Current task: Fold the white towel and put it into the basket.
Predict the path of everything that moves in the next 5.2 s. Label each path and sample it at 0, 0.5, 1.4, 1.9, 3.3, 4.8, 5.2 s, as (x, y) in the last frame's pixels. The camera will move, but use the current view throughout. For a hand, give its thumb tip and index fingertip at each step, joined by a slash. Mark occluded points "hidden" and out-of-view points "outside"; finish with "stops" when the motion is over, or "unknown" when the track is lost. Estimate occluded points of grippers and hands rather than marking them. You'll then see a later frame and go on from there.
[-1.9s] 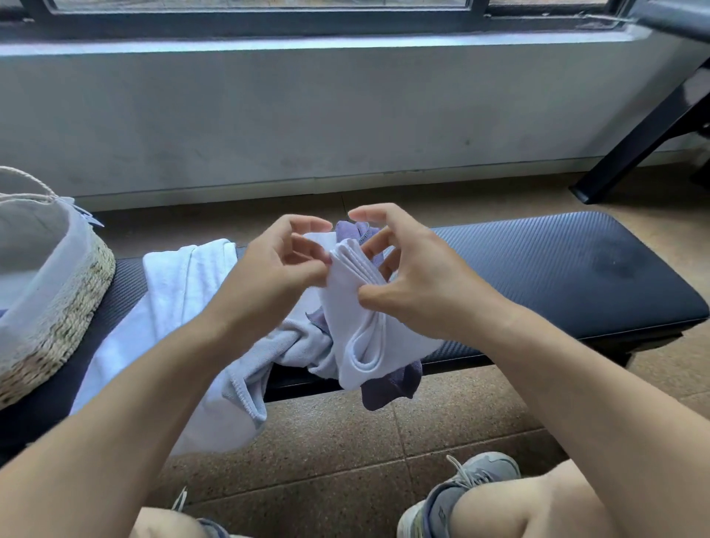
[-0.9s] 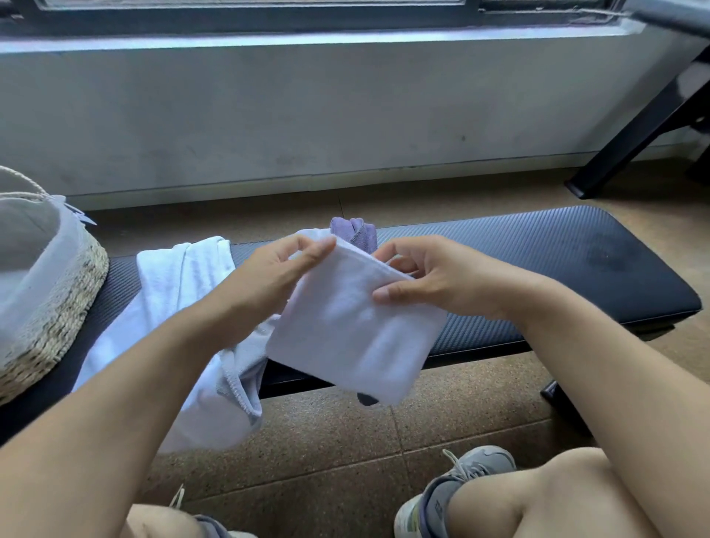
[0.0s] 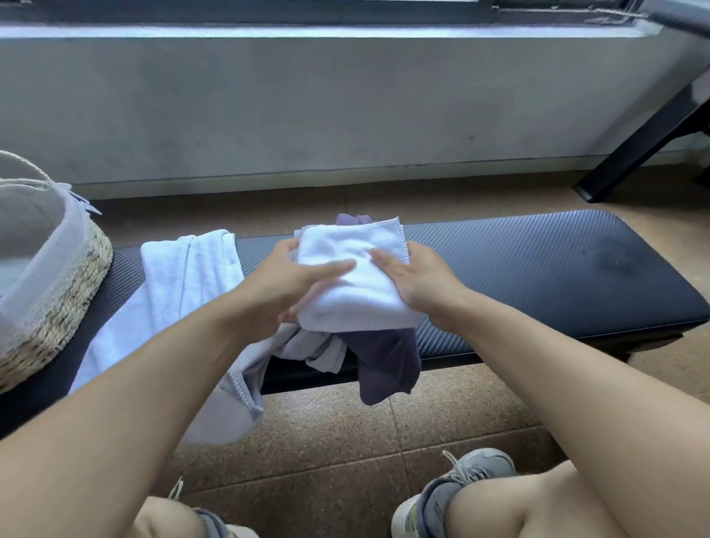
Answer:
white towel: (357, 277) (366, 296) (364, 309) (359, 317) (371, 299) (360, 305) (348, 314)
left hand: (359, 264)/(338, 245) (350, 272)/(328, 225) (359, 287)/(339, 248) (346, 287)/(334, 253) (344, 270)/(328, 229) (343, 286)/(336, 260) (366, 337)/(334, 259)
right hand: (369, 246)/(374, 260) (379, 263)/(400, 265) (365, 280)/(371, 247) (352, 279)/(348, 247) (381, 256)/(399, 226) (380, 260)/(367, 246) (341, 284)/(342, 251)

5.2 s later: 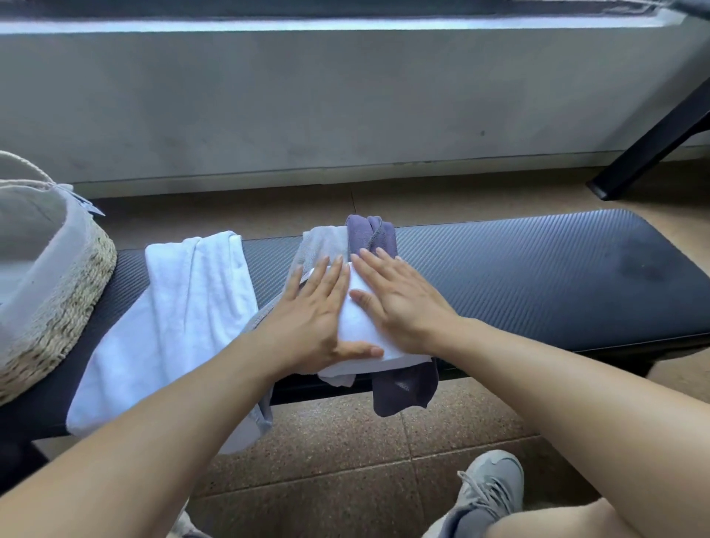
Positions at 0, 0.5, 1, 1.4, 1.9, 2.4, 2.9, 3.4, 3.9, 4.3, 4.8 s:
white towel: (361, 322) (376, 311) (372, 309) (361, 285) (298, 292) (255, 280) (238, 266) (250, 297) (262, 289) (276, 321) (272, 275)
left hand: (381, 348)/(345, 263) (382, 321)/(346, 276) (365, 318)/(343, 276) (332, 299)/(277, 262) (267, 272)/(275, 260) (239, 193)/(278, 230) (224, 209)/(242, 221) (269, 266)/(246, 206) (235, 260)/(244, 248) (231, 342)/(240, 283) (240, 292)/(247, 269)
right hand: (353, 290)/(354, 255) (353, 275)/(382, 272) (356, 262)/(399, 267) (370, 275)/(358, 255) (294, 265)/(314, 266) (270, 278)/(255, 227) (222, 245)/(244, 228) (259, 267)/(268, 241) (265, 202)/(274, 208) (287, 296)/(291, 276) (294, 268)/(290, 245)

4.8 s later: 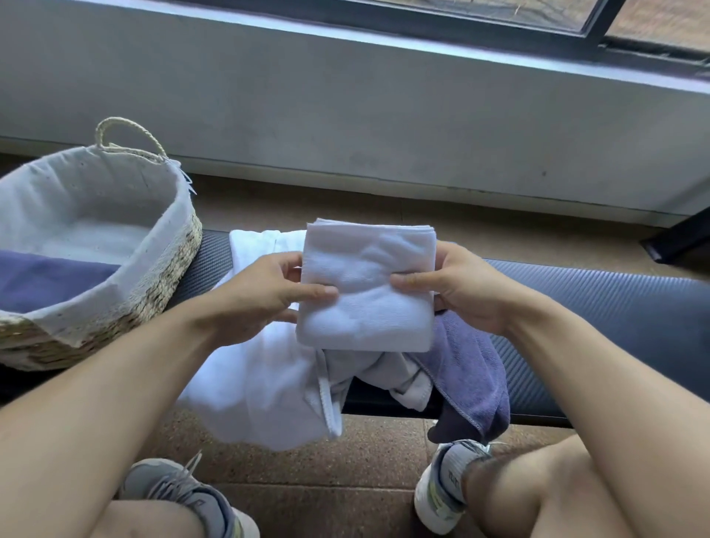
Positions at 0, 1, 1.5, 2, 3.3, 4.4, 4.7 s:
white towel: (366, 286) (379, 269) (360, 313) (369, 326) (354, 325) (360, 310) (344, 316)
left hand: (336, 298)/(339, 275) (317, 295)/(321, 271) (346, 281)/(344, 275) (360, 278)/(358, 288) (342, 317)/(323, 322) (325, 340)/(335, 320) (373, 362)/(339, 303)
right hand: (391, 285)/(386, 260) (414, 257)/(412, 244) (393, 300)/(384, 268) (393, 297)/(382, 267) (375, 310)/(379, 302) (382, 299)/(390, 266) (357, 304)/(355, 262)

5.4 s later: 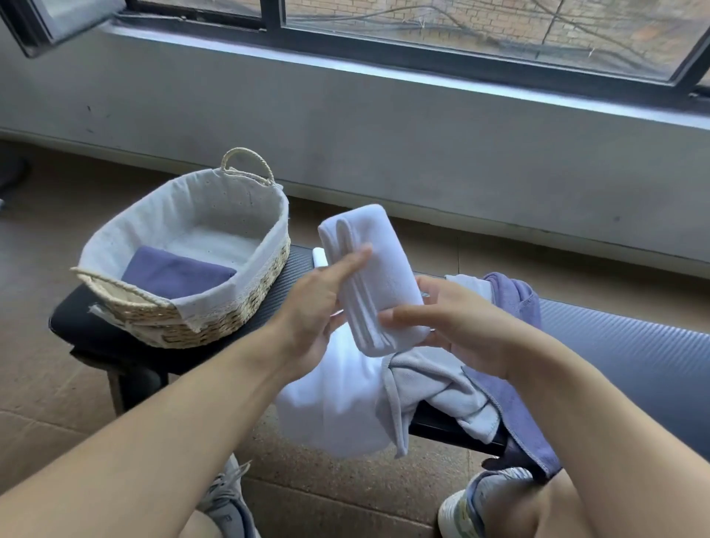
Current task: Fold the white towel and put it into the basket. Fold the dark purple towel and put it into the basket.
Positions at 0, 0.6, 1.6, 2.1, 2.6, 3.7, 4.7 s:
white towel: (374, 277) (346, 238) (213, 247) (211, 255) (207, 252) (201, 243) (204, 240)
left hand: (373, 253)/(381, 264) (311, 229)/(305, 245) (149, 258)/(153, 251) (139, 248)/(153, 236) (140, 252)/(150, 241) (209, 289)/(217, 288) (303, 260)/(308, 251)
right hand: (383, 323)/(379, 302) (387, 243)/(374, 241) (197, 235)/(217, 232) (205, 238)/(222, 246) (183, 259)/(221, 249) (203, 254)/(188, 233) (364, 228)/(345, 223)

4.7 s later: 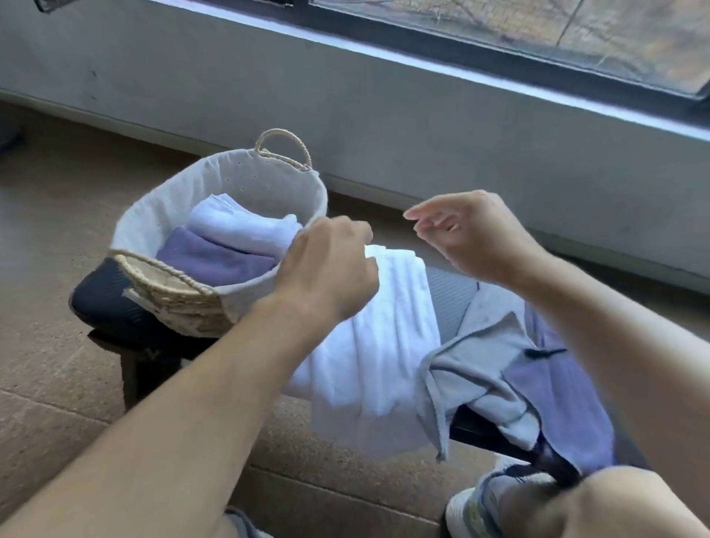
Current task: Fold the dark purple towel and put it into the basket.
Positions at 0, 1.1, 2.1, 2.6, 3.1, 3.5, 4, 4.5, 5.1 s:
dark purple towel: (560, 394) (629, 375) (551, 343) (528, 313) (501, 338) (501, 340) (514, 343) (530, 353) (532, 354)
left hand: (364, 254)/(365, 245) (505, 356)/(516, 318) (495, 363)/(489, 364) (464, 289)/(471, 286) (478, 293)/(447, 303) (478, 313)/(493, 293) (499, 310)/(501, 307) (505, 336)/(504, 306) (493, 326)/(511, 305)
right hand: (427, 226)/(407, 219) (658, 301)/(642, 264) (708, 298)/(689, 274) outside/(691, 283) (550, 307)/(528, 298) (510, 326)/(520, 304) (515, 305)/(522, 311) (513, 308)/(526, 319) (515, 315)/(518, 320)

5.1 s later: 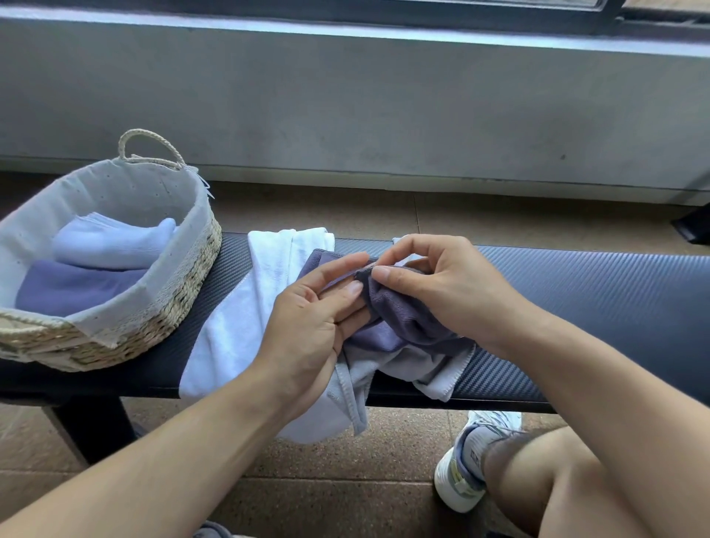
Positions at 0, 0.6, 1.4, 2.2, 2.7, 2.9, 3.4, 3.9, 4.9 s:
dark purple towel: (390, 308) (388, 315) (339, 314) (356, 336) (358, 345) (358, 341) (374, 405) (384, 332) (384, 333)
left hand: (360, 288)/(373, 263) (371, 289)/(369, 262) (192, 196)/(176, 185) (237, 226)/(231, 220) (240, 262)/(239, 246) (245, 278)/(252, 264) (235, 244)/(227, 237) (260, 239)/(257, 228) (303, 242)/(299, 233)
right hand: (374, 272)/(379, 277) (370, 276)/(377, 275) (426, 297)/(491, 280) (456, 267)/(446, 273) (464, 270)/(472, 272) (471, 249)/(475, 262) (464, 250)/(472, 249) (488, 221)/(493, 218) (448, 223)/(456, 222)

